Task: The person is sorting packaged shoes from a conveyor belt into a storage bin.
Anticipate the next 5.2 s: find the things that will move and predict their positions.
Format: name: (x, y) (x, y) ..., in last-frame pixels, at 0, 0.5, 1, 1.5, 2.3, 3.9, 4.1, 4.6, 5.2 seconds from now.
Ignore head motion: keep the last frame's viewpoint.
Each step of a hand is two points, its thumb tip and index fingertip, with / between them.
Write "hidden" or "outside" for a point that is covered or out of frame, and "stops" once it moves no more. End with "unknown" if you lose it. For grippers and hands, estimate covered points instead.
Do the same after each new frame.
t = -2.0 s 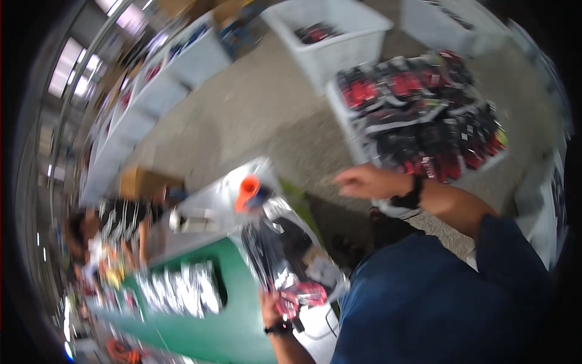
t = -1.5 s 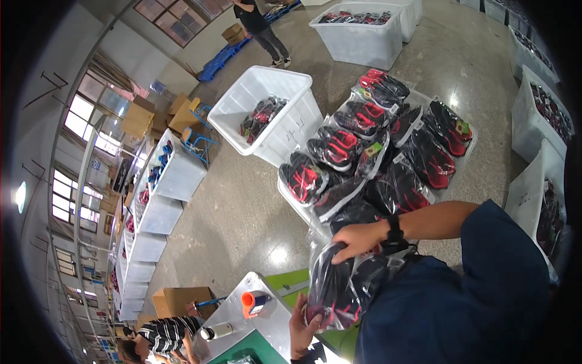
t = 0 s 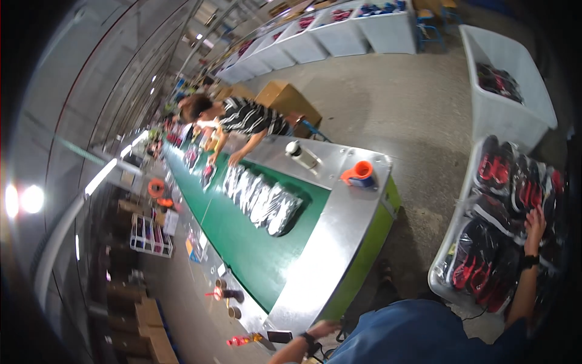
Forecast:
bagged black and red shoes: (284, 211) (284, 211) (287, 210) (294, 219) (300, 236) (390, 256) (415, 258) (511, 198) (530, 182)
left hand: (336, 327)/(338, 322) (289, 246)/(284, 240) (298, 218)/(286, 213) (311, 246)/(300, 238) (287, 241)/(298, 238) (361, 245)/(377, 224) (385, 254)/(399, 235) (362, 263)/(358, 265) (335, 289)/(335, 288)
right hand: (534, 210)/(535, 203) (483, 215)/(486, 204) (472, 248)/(480, 238) (435, 252)/(442, 246) (432, 251)/(439, 240) (419, 252)/(426, 220) (435, 261)/(443, 236) (540, 209)/(534, 203) (534, 218)/(531, 218)

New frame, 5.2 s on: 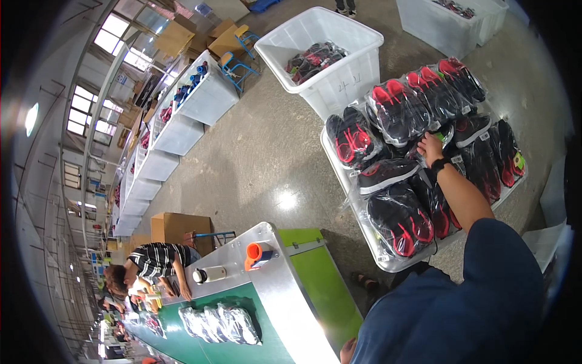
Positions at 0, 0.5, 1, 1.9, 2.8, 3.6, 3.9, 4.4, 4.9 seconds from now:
bagged black and red shoes: (238, 325) (238, 325) (246, 321) (274, 330) (257, 328) (272, 307) (294, 291) (343, 286) (353, 142)
left hand: (332, 337)/(332, 335) (331, 339)/(329, 333) (260, 337)/(254, 336) (278, 341)/(282, 330) (251, 350)/(254, 335) (262, 326)/(270, 308) (275, 312)/(286, 295) (285, 295)/(305, 288) (330, 333)/(341, 328)
right hand: (426, 132)/(424, 134) (375, 190)/(374, 188) (377, 216)/(378, 214) (359, 246)/(359, 242) (295, 285)/(295, 275) (282, 309)/(278, 283) (319, 249)/(315, 237) (333, 238)/(337, 238) (381, 136)/(379, 142)

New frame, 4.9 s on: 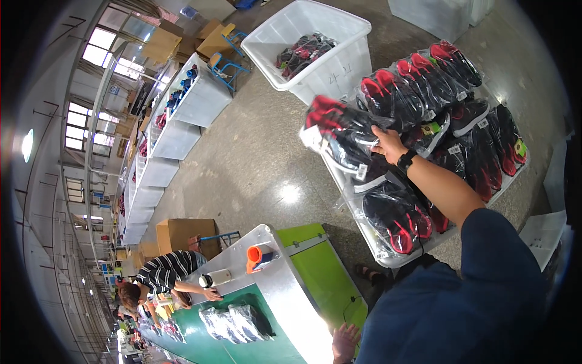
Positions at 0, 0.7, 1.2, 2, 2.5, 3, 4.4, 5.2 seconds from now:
bagged black and red shoes: (248, 323) (248, 323) (248, 323) (264, 309) (271, 306) (280, 300) (293, 306) (430, 271)
left hand: (334, 329)/(345, 322) (344, 343)/(343, 338) (296, 346)/(295, 342) (268, 311)/(261, 312) (264, 313)/(261, 318) (277, 310)/(273, 308) (288, 320)/(286, 309) (357, 273)/(351, 253)
right hand: (372, 127)/(371, 133) (359, 209)/(359, 213) (375, 273)/(380, 277) (374, 266)/(378, 264) (362, 259)/(363, 253) (346, 279)/(351, 269) (337, 285)/(339, 278) (449, 253)/(442, 237)

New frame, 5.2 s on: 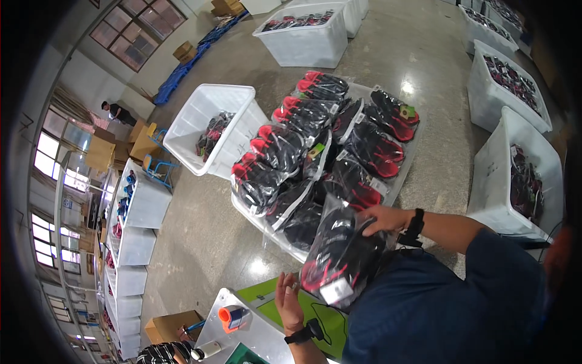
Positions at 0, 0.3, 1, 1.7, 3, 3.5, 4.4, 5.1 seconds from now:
bagged black and red shoes: (344, 255) (375, 132) (383, 113) stops
bagged black and red shoes: outside outside outside outside (285, 357) (291, 348) (287, 317) (317, 301)
left hand: (293, 288)/(285, 275) (333, 301)/(325, 296) (355, 329)/(349, 328) outside outside (293, 363)/(283, 362) (270, 352)/(274, 337) (285, 323)/(299, 311)
right hand: (367, 234)/(355, 226) (403, 135)/(398, 126) (408, 124)/(409, 126) (392, 233)/(395, 234) (346, 275)/(348, 271) (326, 295)/(326, 289) (287, 289)/(284, 282) (328, 270)/(304, 262)

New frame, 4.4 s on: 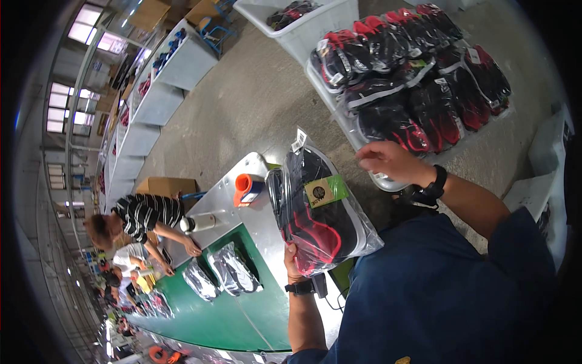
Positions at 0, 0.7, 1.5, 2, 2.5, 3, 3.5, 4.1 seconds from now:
bagged black and red shoes: (316, 211) (385, 192) (388, 181) (403, 177) (403, 176) (391, 159) (442, 136) (469, 94)
left hand: (288, 246)/(297, 229) (341, 209)/(356, 203) (344, 208)/(356, 190) (344, 208)/(366, 192) (348, 198)/(376, 186) (359, 206)/(342, 160) (354, 173)/(347, 160) (359, 259)/(352, 250)
right hand: (362, 167)/(357, 159) (410, 167)/(392, 145) (430, 144)/(408, 113) (446, 129)/(417, 98) (446, 124)/(416, 96) (421, 134)/(407, 102) (463, 145)/(455, 131) (475, 118)/(471, 129)

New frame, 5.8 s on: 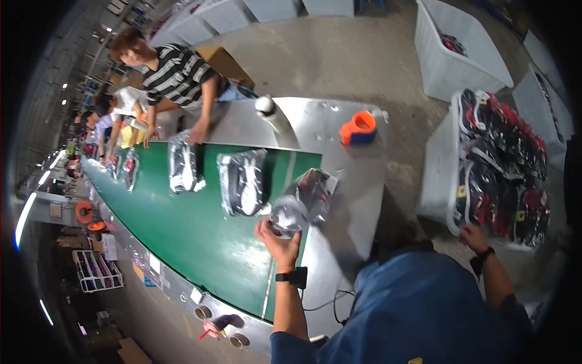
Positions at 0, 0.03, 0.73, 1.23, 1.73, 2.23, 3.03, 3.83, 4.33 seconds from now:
bagged black and red shoes: (303, 202) (312, 206) (327, 204) (421, 194) (507, 230) (509, 207) (505, 209) (506, 203) (506, 203)
bagged black and red shoes: (243, 182) (243, 182) (243, 182) (243, 182) (243, 182) (243, 182) (243, 182) (276, 189) (278, 193)
left hand: (298, 231)/(273, 220) (300, 234)/(275, 225) (316, 224)/(303, 214) (355, 217)/(357, 200) (463, 217)/(453, 190) (405, 258)/(398, 249) (371, 279)/(372, 274) (274, 214)/(262, 208) (278, 203)/(269, 205)
right hand: (462, 231)/(461, 233) (460, 230)/(459, 231) (439, 230)/(439, 224) (466, 210)/(463, 202) (501, 217)/(493, 210) (508, 228)/(504, 228) (505, 237)/(496, 238) (470, 228)/(467, 232) (465, 249)/(463, 254)

